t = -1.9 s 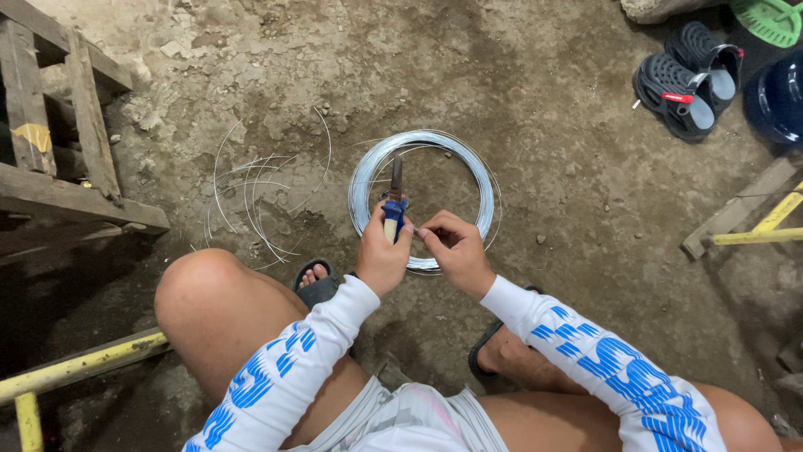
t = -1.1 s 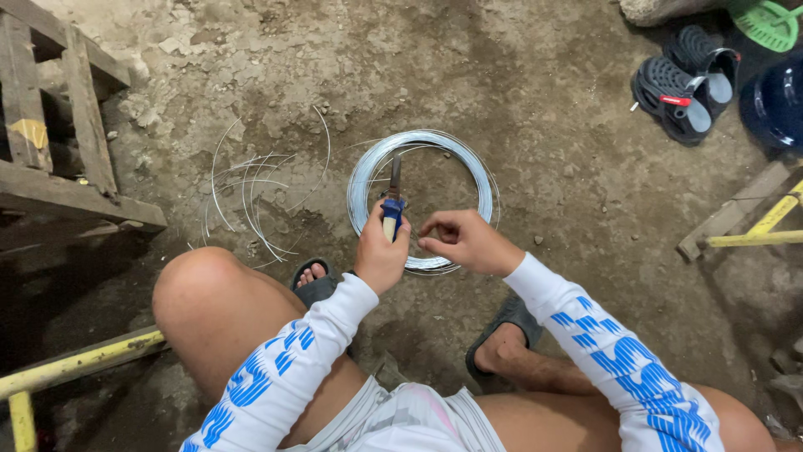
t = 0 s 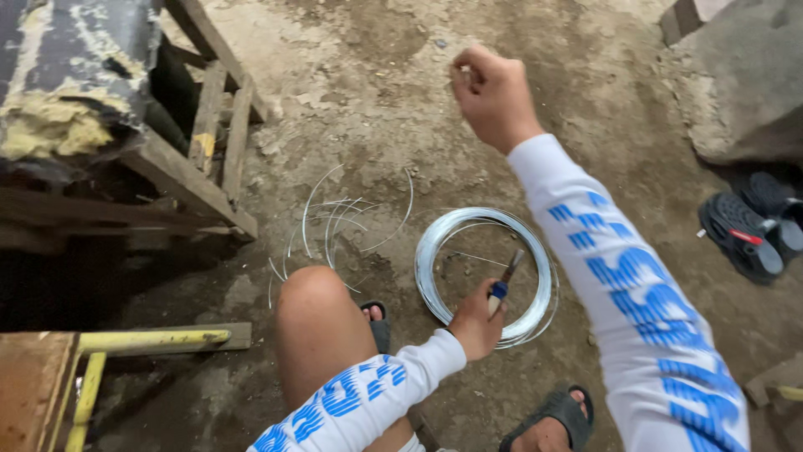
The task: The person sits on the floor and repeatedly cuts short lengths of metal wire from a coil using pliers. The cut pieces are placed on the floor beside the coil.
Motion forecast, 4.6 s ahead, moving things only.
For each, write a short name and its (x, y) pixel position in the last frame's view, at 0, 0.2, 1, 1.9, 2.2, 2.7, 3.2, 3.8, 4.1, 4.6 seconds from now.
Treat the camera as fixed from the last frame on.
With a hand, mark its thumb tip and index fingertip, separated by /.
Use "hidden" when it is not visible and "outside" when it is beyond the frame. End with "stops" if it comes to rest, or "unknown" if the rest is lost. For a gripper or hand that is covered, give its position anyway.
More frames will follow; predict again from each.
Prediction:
blue and cream handled pliers: (502, 284) (499, 291) (502, 292) (517, 351) (496, 402) (465, 405) stops
straightened length of silver wire: (478, 259) (477, 257) (480, 266) (499, 297) (494, 334) (497, 328) (468, 277) (511, 266) (510, 267) (492, 266)
curved cut piece of wire: (454, 68) hidden hidden (379, 214) stops
left hand: (502, 306)/(499, 284) (503, 306)/(499, 286) (503, 314)/(500, 290) (506, 372)/(513, 347) (479, 423)/(487, 392) (473, 319)/(477, 311) (478, 289)/(483, 287) (518, 318)/(525, 311) (521, 324)/(526, 318) (506, 294)/(512, 291)
right hand: (450, 70)/(457, 69) (385, 93)/(385, 94) (538, 158)/(542, 162) (532, 323)/(537, 322) (521, 349)/(523, 345) (525, 349)/(526, 336) (540, 289)/(534, 296) (527, 241)/(517, 246) (520, 232)/(511, 234) (525, 266)/(520, 260)

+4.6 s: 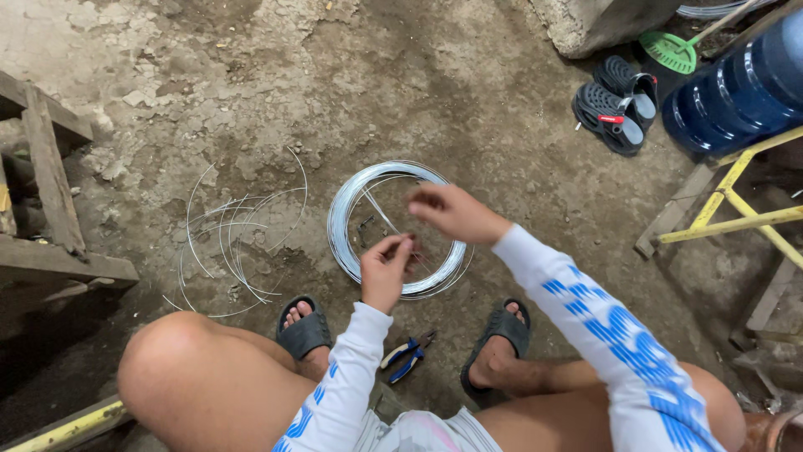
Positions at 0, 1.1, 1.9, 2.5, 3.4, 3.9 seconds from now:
straightened length of silver wire: (386, 220) (375, 223) (394, 233) (422, 257) (441, 228) (429, 227)
left hand: (407, 243)/(413, 237) (378, 224)/(381, 215) (368, 223)/(371, 215) (418, 266)/(416, 254) (435, 237)/(439, 234) (423, 235)/(426, 231)
right hand: (412, 211)/(408, 205) (411, 243)/(406, 239) (424, 249)/(422, 243) (438, 277)/(432, 267) (448, 225)/(443, 220) (437, 223)/(429, 223)

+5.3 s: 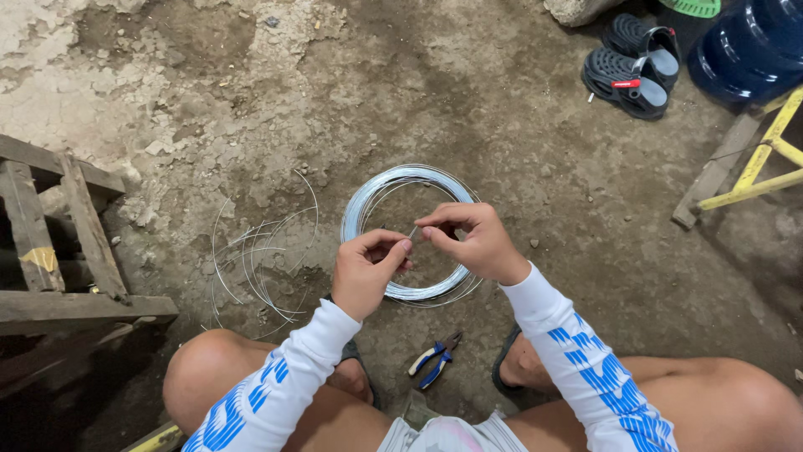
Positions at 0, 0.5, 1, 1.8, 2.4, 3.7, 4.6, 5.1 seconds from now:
straightened length of silver wire: (413, 234) (417, 239) (423, 258) (419, 255) (414, 247) (418, 254) (423, 266) (426, 251)
left hand: (405, 246)/(409, 243) (410, 250)/(413, 249) (418, 262)/(422, 259) (416, 263)/(415, 259) (408, 256)/(407, 252) (411, 266)/(409, 263) (417, 279)/(414, 277) (411, 268)/(408, 264)
right hand: (428, 233)/(420, 224) (424, 235)/(424, 236) (427, 259)/(432, 258) (425, 257)/(428, 250) (424, 251)/(420, 242) (429, 252)/(428, 244) (431, 265)/(436, 258) (443, 240)/(448, 238)

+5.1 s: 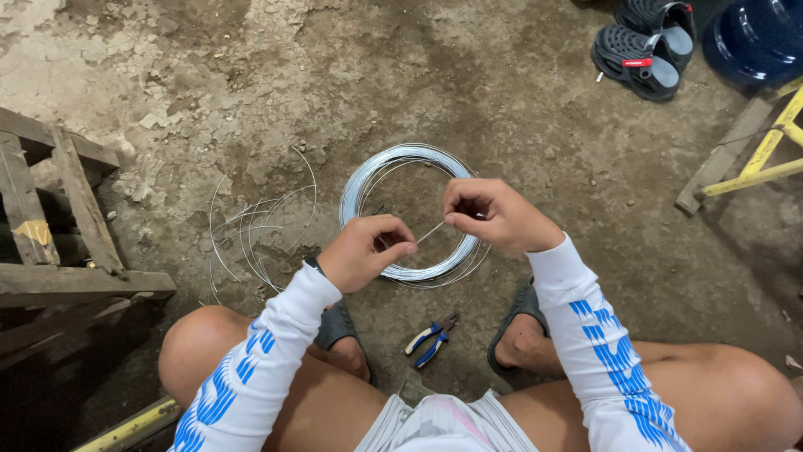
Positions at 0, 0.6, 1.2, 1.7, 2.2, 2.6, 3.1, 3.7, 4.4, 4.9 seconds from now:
straightened length of silver wire: (429, 234) (428, 201) (430, 220) (430, 217) (430, 218) (427, 238) (409, 242) (392, 234) (376, 229) (384, 227)
left hand: (413, 250)/(410, 246) (391, 217)/(390, 215) (396, 227)/(393, 226) (392, 223)/(392, 224) (393, 224)/(392, 226) (400, 236)/(399, 235) (404, 246)/(402, 242) (390, 232)/(377, 215) (386, 236)/(389, 237) (362, 208)/(366, 210)
right hand: (447, 223)/(452, 221) (467, 191)/(468, 192) (470, 210)/(474, 213) (471, 209)/(476, 210) (471, 208)/(474, 208) (453, 210)/(445, 206) (414, 248)/(414, 245) (415, 244)/(415, 246) (401, 247)/(401, 247) (408, 248)/(407, 249)

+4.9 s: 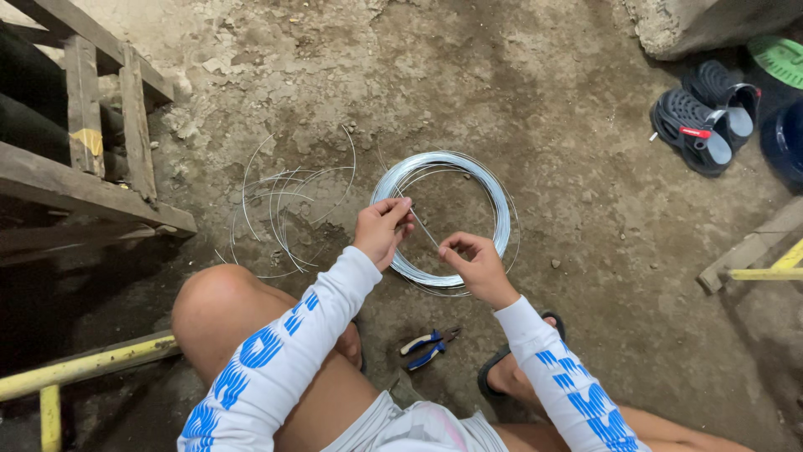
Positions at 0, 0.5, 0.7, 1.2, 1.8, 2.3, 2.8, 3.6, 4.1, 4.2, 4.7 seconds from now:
straightened length of silver wire: (422, 226) (419, 226) (422, 218) (423, 213) (422, 222) (419, 230) (418, 231) (418, 228) (428, 210) (431, 197) (434, 187)
left hand: (405, 202)/(408, 205) (416, 216)/(418, 217) (425, 226)/(426, 227) (431, 230)/(432, 232) (421, 212)/(423, 214) (408, 196)/(409, 201) (409, 195)/(411, 197) (412, 196)/(416, 196) (427, 203)/(430, 204) (427, 206)/(429, 206) (426, 210)/(426, 209)
right hand: (442, 251)/(439, 253) (446, 255)/(440, 252) (438, 249)/(435, 244) (435, 243)/(432, 244) (438, 256)/(436, 257) (439, 273)/(439, 271) (432, 279)/(434, 277) (430, 280)/(432, 279) (425, 285)/(426, 280) (440, 283)/(438, 271) (412, 333)/(455, 342)

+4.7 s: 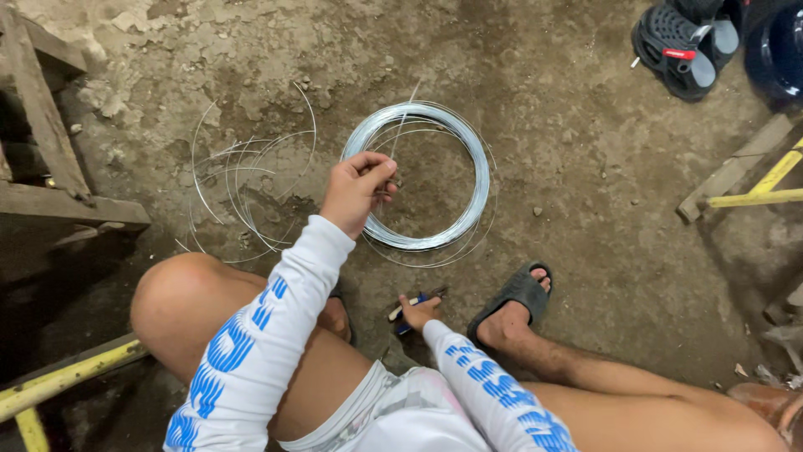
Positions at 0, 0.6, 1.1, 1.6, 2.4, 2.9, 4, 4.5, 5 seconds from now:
blue and cream handled pliers: (417, 309) (416, 297) (495, 196) (483, 195) (453, 193) (449, 194) (446, 196) stops
straightened length of silver wire: (398, 138) (410, 132) (415, 134) (416, 139) (421, 147) (431, 156) stops
left hand: (390, 166)/(391, 165) (396, 167)/(397, 167) (397, 170)/(398, 170) (400, 177)/(400, 177) (407, 189)/(408, 188) (413, 197)/(414, 200) stops
right hand: (393, 290)/(437, 293) (406, 289)/(433, 290) (481, 226)/(494, 191) (513, 224)/(478, 179) (488, 218)/(449, 179) (479, 219)/(445, 180) (469, 223)/(440, 183) stops

